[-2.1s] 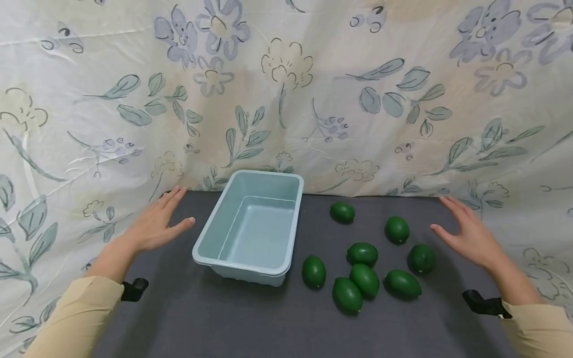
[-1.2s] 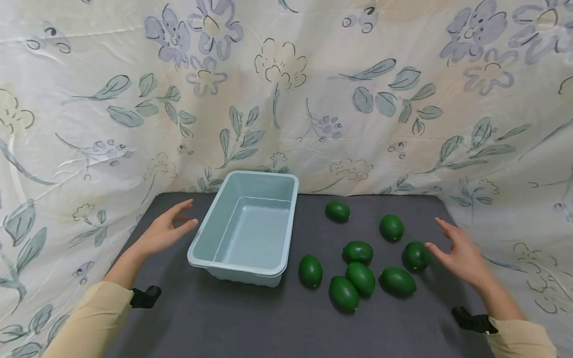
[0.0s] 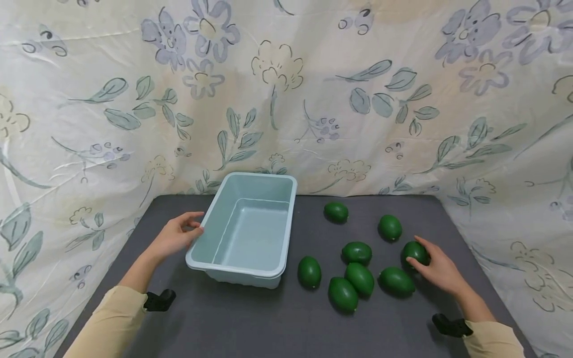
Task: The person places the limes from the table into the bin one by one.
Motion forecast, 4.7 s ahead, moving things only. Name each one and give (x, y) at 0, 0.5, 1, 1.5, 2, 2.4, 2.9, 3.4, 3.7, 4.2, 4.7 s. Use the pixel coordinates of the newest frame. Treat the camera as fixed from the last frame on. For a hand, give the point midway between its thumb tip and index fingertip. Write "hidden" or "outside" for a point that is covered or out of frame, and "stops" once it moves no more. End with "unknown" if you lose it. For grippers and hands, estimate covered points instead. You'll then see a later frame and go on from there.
green lime: (415, 255) (416, 253) (417, 251) (415, 239) (405, 228) (391, 219) (374, 211) (352, 205) (338, 202) (317, 198) (294, 194)

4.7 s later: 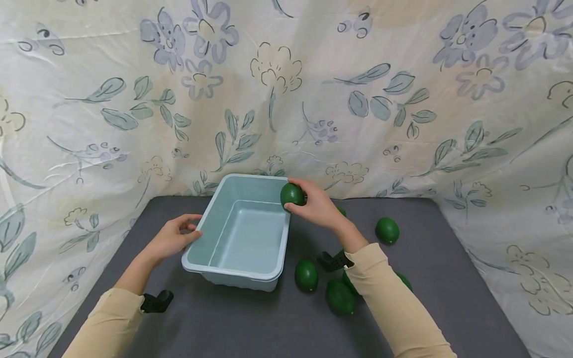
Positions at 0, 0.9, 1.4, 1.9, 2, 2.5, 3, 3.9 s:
green lime: (293, 196) (262, 202) (258, 203) (240, 260) stops
right hand: (289, 193) (258, 199) (253, 199) (258, 196) (259, 196) (277, 199) (313, 204) (357, 235)

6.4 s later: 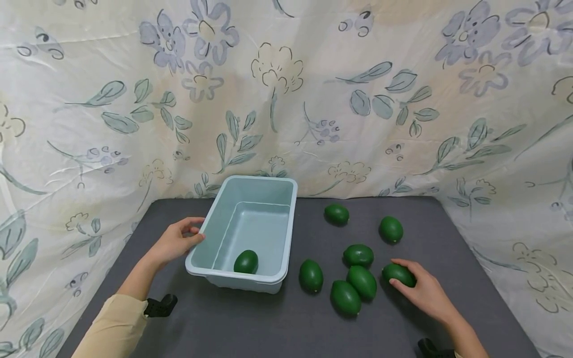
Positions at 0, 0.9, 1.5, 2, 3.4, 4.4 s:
green lime: (399, 276) (384, 252) (369, 235) (356, 224) (310, 198) (279, 196)
right hand: (394, 270) (380, 247) (364, 230) (352, 220) (305, 194) (273, 192)

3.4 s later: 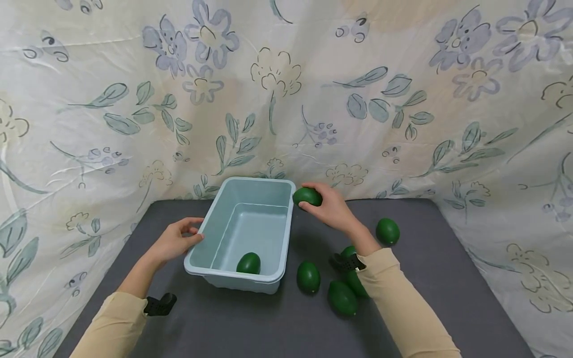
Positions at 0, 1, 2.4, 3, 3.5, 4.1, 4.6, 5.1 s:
green lime: (307, 198) (277, 196) (273, 226) stops
right hand: (303, 195) (271, 193) (260, 193) (274, 198) (301, 204) (328, 215) (342, 229) (349, 243)

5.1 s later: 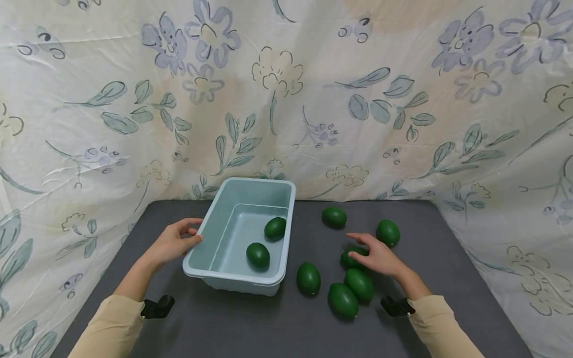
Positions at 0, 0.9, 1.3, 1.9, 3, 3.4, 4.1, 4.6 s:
green lime: (355, 258) (356, 257) (358, 252) (356, 241) (341, 213) (329, 206) (306, 200) (287, 199)
right hand: (350, 245) (352, 253) (353, 248) (352, 238) (337, 208) (324, 201) (302, 196) (284, 196)

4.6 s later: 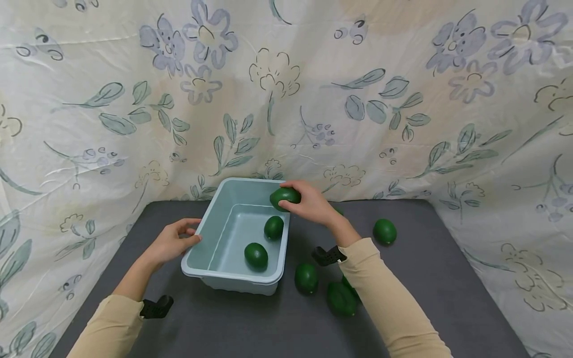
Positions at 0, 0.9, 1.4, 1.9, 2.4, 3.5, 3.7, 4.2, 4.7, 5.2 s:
green lime: (285, 198) (260, 201) (251, 203) (242, 258) stops
right hand: (281, 195) (255, 197) (246, 198) (258, 192) (269, 197) (326, 224) (333, 230) (343, 252) (348, 269) (349, 275)

